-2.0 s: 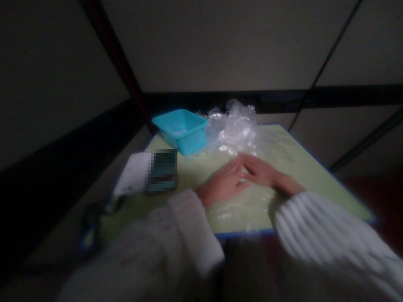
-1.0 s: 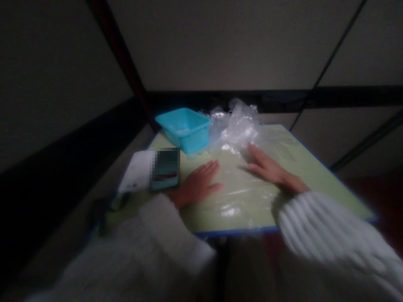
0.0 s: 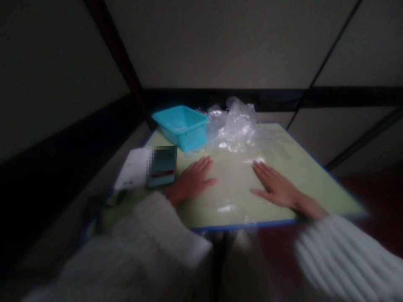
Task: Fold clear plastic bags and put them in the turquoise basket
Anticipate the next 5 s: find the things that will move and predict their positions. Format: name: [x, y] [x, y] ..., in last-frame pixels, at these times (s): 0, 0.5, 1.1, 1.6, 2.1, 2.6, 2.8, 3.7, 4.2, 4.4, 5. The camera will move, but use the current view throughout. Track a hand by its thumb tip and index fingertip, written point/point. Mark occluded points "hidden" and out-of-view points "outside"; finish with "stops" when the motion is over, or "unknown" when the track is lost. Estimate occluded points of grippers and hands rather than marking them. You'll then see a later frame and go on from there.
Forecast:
left hand: [216, 180]/[211, 162] [260, 190]/[253, 169] [224, 183]/[224, 166] [238, 183]/[233, 161] [242, 187]/[237, 169] [214, 181]/[213, 165] [214, 181]/[212, 165] [217, 176]/[217, 157] [234, 198]/[230, 177] [224, 195]/[221, 174] [217, 181]/[214, 157]
right hand: [252, 193]/[252, 165] [253, 193]/[251, 167] [253, 193]/[252, 166] [253, 193]/[252, 166] [253, 192]/[252, 167] [254, 192]/[253, 167] [257, 188]/[257, 161] [233, 220]/[231, 183] stops

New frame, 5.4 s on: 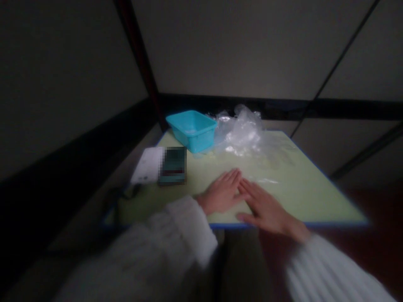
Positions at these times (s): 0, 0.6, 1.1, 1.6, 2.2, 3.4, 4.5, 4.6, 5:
left hand: [248, 196]/[242, 175] [223, 190]/[221, 171] [224, 191]/[221, 171] [240, 175]/[234, 156] [243, 178]/[239, 164] [260, 180]/[252, 162] [224, 180]/[222, 165] [222, 180]/[220, 165] [224, 181]/[225, 161]
right hand: [237, 220]/[234, 187] [243, 210]/[239, 178] [241, 176]/[240, 159] [241, 176]/[241, 158] [241, 176]/[242, 159] [242, 178]/[240, 160] [242, 176]/[242, 158] [243, 175]/[243, 157] [247, 173]/[245, 152]

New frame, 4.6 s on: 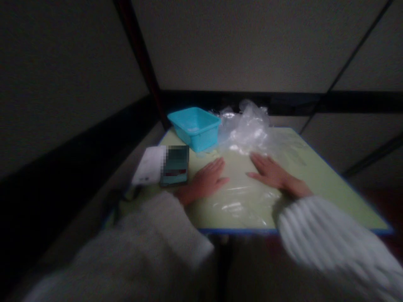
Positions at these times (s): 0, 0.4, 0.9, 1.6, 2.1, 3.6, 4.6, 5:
left hand: [227, 180]/[225, 164] [229, 181]/[230, 160] [233, 200]/[234, 176] [223, 189]/[228, 188] [222, 188]/[224, 191] [241, 222]/[241, 193] [217, 217]/[218, 187] [230, 186]/[238, 160]
right hand: [249, 175]/[249, 156] [254, 173]/[251, 150] [241, 247]/[235, 195] [257, 240]/[243, 224] [255, 197]/[252, 203] [245, 211]/[242, 184] [252, 224]/[250, 187] [263, 166]/[254, 159]

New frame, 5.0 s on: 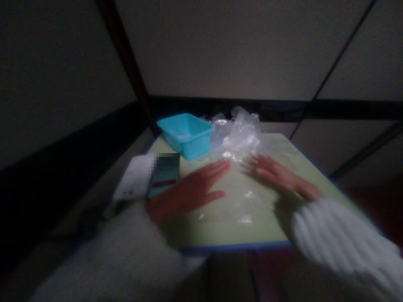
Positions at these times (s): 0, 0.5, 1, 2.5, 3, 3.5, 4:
clear plastic bag: [234, 196] [234, 195] [231, 194] [234, 196] [235, 197] [238, 195] [238, 203]
left hand: [224, 197]/[231, 168] [229, 207]/[235, 185] [226, 236]/[237, 206] [221, 198]/[225, 178] [220, 198]/[226, 177] [223, 206]/[229, 199] [236, 244]/[244, 217]
right hand: [256, 173]/[247, 165] [253, 178]/[247, 168] [249, 181]/[244, 170] [239, 204]/[230, 174] [245, 194]/[235, 170] [257, 174]/[245, 172] [245, 191]/[233, 176]

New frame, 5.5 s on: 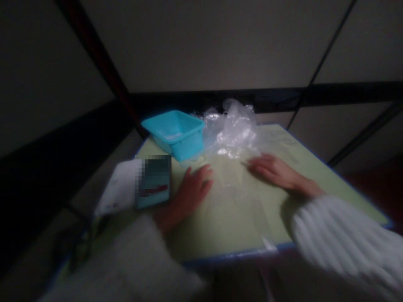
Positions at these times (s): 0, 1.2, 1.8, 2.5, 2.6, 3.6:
left hand: [210, 181]/[212, 171] [218, 184]/[225, 186] [213, 179]/[219, 183] [217, 182]/[222, 189] [217, 183]/[223, 190] [213, 173]/[224, 192]
right hand: [256, 169]/[246, 170] [244, 183]/[237, 162] [255, 201]/[239, 182] [267, 241]/[242, 227] [261, 215]/[242, 216] [279, 255]/[254, 204]

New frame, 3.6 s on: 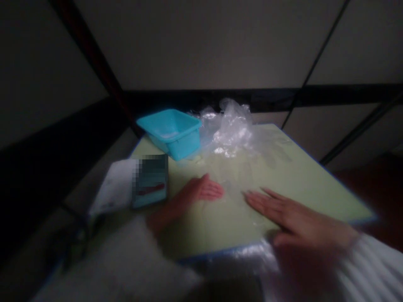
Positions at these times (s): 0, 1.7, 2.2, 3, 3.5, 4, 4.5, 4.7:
clear plastic bag: [229, 206] [232, 174] [231, 173] [228, 177] stops
left hand: [210, 172]/[221, 190] [217, 182]/[221, 190] [217, 180]/[219, 187] [208, 181]/[203, 169] [209, 182]/[200, 164] [205, 180]/[196, 164] [208, 195]/[200, 165] [207, 198]/[201, 165]
right hand: [273, 249]/[249, 201] [250, 186]/[240, 181] [248, 174]/[239, 176] [249, 176]/[250, 160] [246, 173]/[250, 161] [251, 183]/[250, 164] [252, 191]/[246, 167] [252, 192]/[246, 168]

